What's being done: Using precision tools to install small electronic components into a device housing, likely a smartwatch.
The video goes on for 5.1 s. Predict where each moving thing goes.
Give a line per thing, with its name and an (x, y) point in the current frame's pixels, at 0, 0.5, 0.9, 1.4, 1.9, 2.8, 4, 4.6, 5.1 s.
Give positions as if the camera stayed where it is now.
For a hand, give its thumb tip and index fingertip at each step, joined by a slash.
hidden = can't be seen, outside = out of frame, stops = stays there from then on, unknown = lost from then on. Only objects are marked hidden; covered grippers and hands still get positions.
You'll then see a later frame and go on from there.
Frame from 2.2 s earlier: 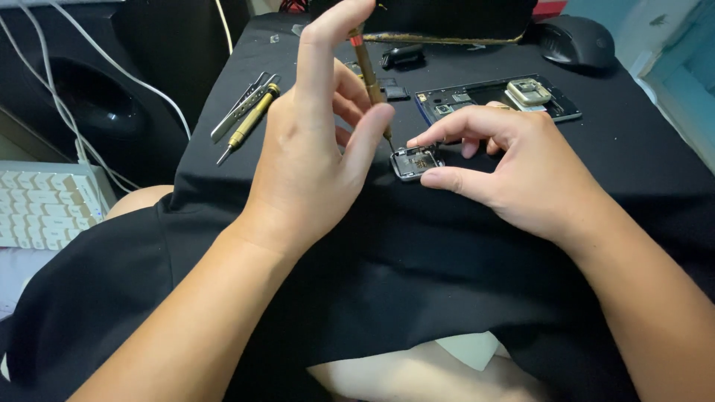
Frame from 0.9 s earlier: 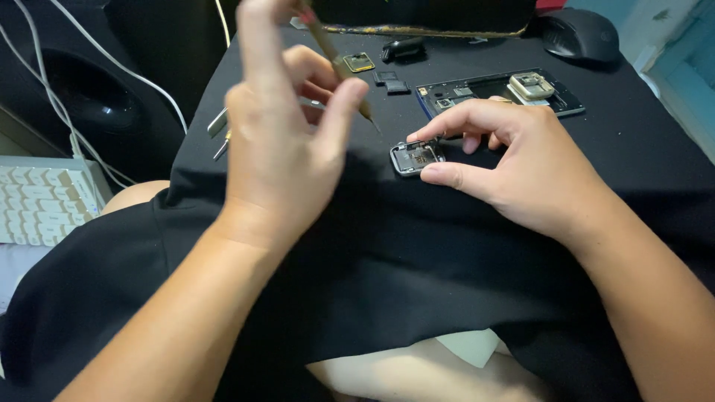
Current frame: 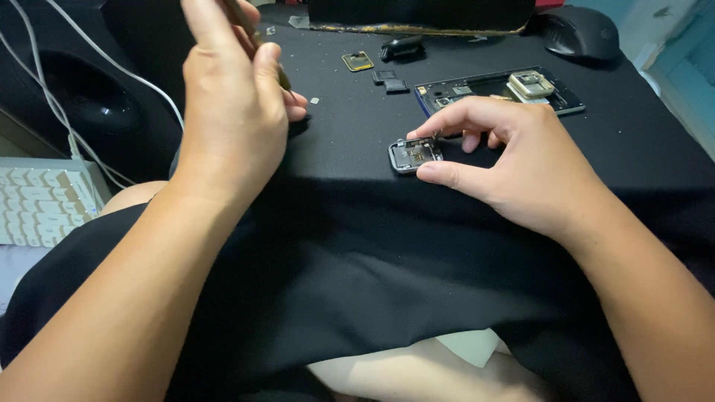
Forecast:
brass screwdriver with red band: (252, 38) (326, 91) (345, 95) (355, 100) (374, 97) (392, 90) (308, 74) (361, 93) (384, 95)
left hand: (262, 45)/(252, 22) (333, 94)/(316, 61) (358, 101)/(309, 19) (367, 114)/(330, 31) (383, 117)/(363, 28) (398, 123)/(397, 11) (325, 86)/(273, 25) (379, 116)/(341, 21) (382, 119)/(379, 19)

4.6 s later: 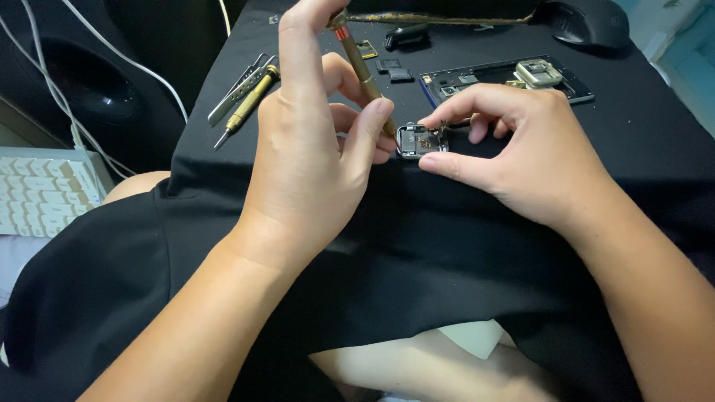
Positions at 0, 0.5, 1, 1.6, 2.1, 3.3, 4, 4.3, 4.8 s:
brass screwdriver with red band: (366, 80) (390, 82) (387, 81) (372, 76) (249, 35) (262, 62) (268, 106) (257, 121) (257, 121)
left hand: (385, 104)/(347, 5) (388, 107)/(386, 2) (402, 109)/outside (391, 95)/(344, 2) (265, 45)/(225, 21) (263, 67)/(265, 62) (256, 83)/(264, 82) (242, 84)/(254, 85) (228, 78)/(234, 85)
right hand: (424, 166)/(425, 129) (424, 165)/(426, 127) (425, 165)/(426, 128) (426, 166)/(426, 130) (428, 167)/(430, 128) (428, 169)/(431, 130) (430, 171)/(439, 138) stops

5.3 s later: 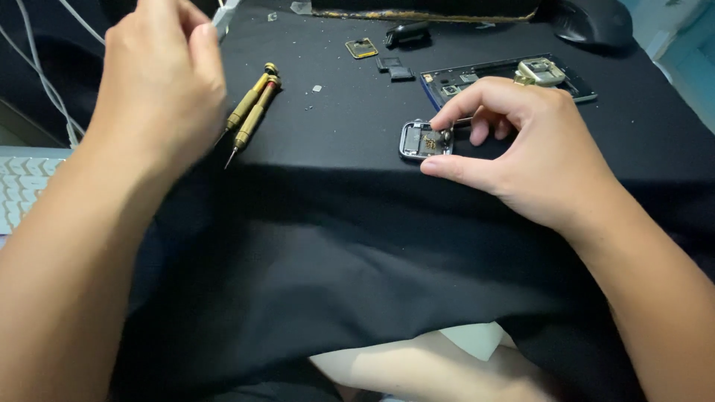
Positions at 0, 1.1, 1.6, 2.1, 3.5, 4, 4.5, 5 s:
curved metal tweezers: (222, 18) (357, 165) (357, 164) (360, 170) (372, 167) (345, 144) (228, 63) (247, 77)
left hand: (208, 32)/(211, 41) (356, 165)/(352, 168) (353, 165)/(354, 170) (354, 163)/(362, 190) (359, 162)/(381, 193) (335, 140)/(345, 174) (213, 69)/(224, 82) (230, 83)/(244, 93)
right hand: (426, 170)/(436, 132) (423, 168)/(432, 131) (424, 168)/(432, 131) (425, 167)/(431, 132) (425, 167)/(422, 140) (423, 167)/(419, 148) (422, 165)/(425, 152) (420, 167)/(426, 152)

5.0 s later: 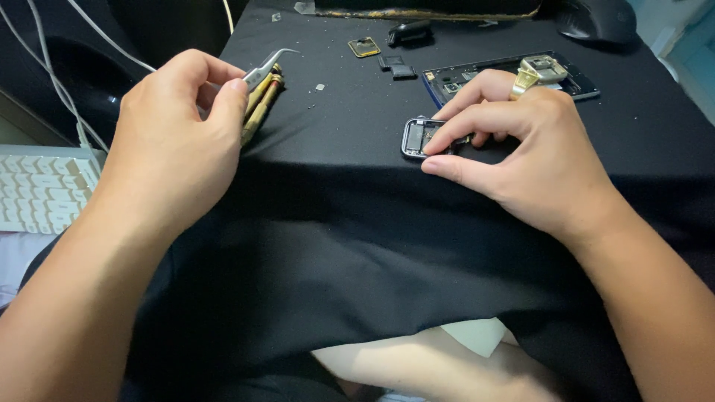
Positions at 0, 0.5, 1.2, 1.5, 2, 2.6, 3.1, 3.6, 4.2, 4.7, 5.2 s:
brass screwdriver with red band: (258, 115) (258, 115) (289, 123) (275, 113) (279, 107) stops
curved metal tweezers: (252, 78) (295, 98) (306, 114) (264, 98) (235, 70) (259, 72) stops
left hand: (236, 85)/(250, 94) (280, 109)/(290, 110) (315, 136)/(290, 148) (268, 120)/(265, 123) (226, 68)/(228, 54) (280, 112)/(262, 122) (279, 109)/(259, 127) stops
right hand: (423, 166)/(429, 152) (425, 164)/(430, 155) (426, 164)/(430, 156) (425, 165)/(430, 154) (426, 164)/(434, 155) (427, 163)/(434, 158) (427, 164)/(434, 158) (425, 166)/(435, 157) (426, 166)/(434, 157) (428, 164)/(435, 157) (434, 148)/(443, 153)

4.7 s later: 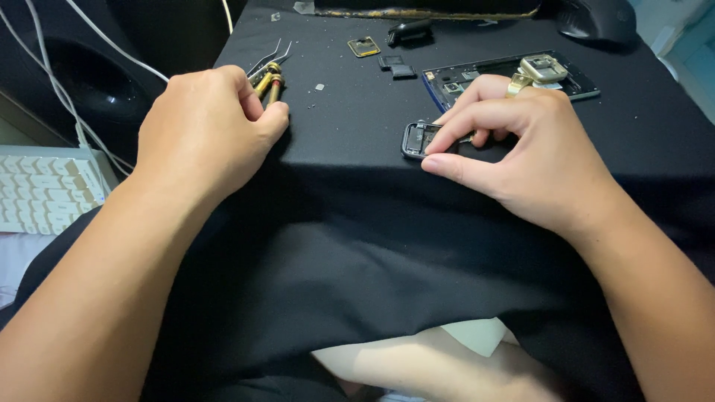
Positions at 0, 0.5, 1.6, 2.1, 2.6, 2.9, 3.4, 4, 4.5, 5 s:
brass screwdriver with red band: (274, 99) (274, 99) (274, 99) (272, 103) (310, 80) (346, 58) (372, 76) (397, 70) (422, 64) (420, 61)
left hand: (278, 109)/(259, 130) (277, 109)/(257, 132) (279, 105)/(251, 115) (273, 114)/(258, 127) (282, 18)/(292, 40) (370, 56)/(326, 26) (396, 84)/(356, 15) (409, 86)/(388, 31) (422, 75)/(419, 13) (416, 67)/(417, 15)
right hand: (424, 164)/(431, 157) (430, 148)/(440, 153) (429, 161)/(434, 134) (438, 152)/(431, 108) (433, 154)/(424, 112) stops

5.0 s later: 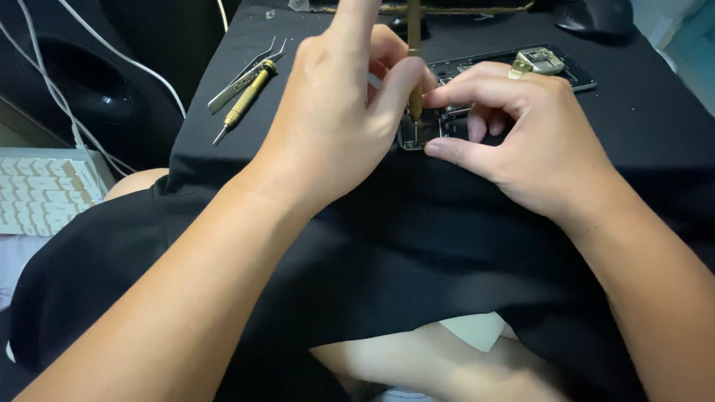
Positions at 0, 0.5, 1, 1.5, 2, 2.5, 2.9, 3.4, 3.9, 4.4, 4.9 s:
brass screwdriver with red band: (414, 54) (401, 53) (381, 54) (232, 30) (239, 39) (253, 74) (260, 121) stops
curved metal tweezers: (242, 80) (242, 80) (242, 80) (242, 80) (242, 80) (242, 80) (243, 80) (252, 22) (349, 127) (357, 148) (359, 140)
left hand: (412, 62)/(412, 9) (412, 75)/(397, 10) (396, 69)/(365, 12) (255, 36)/(229, 15) (251, 35)/(234, 20) (261, 82)/(262, 83) (239, 66)/(237, 66) (228, 33)/(231, 55) (346, 126)/(330, 170) (366, 144)/(345, 179) (365, 143)/(344, 163)
right hand: (429, 151)/(421, 108) (428, 151)/(419, 108) (428, 150)/(418, 110) (421, 157)/(416, 106) (428, 164)/(411, 95) (427, 161)/(415, 100) (426, 163)/(417, 102) (428, 167)/(429, 93) (425, 165)/(427, 92) (424, 164)/(427, 93) (422, 163)/(425, 98)

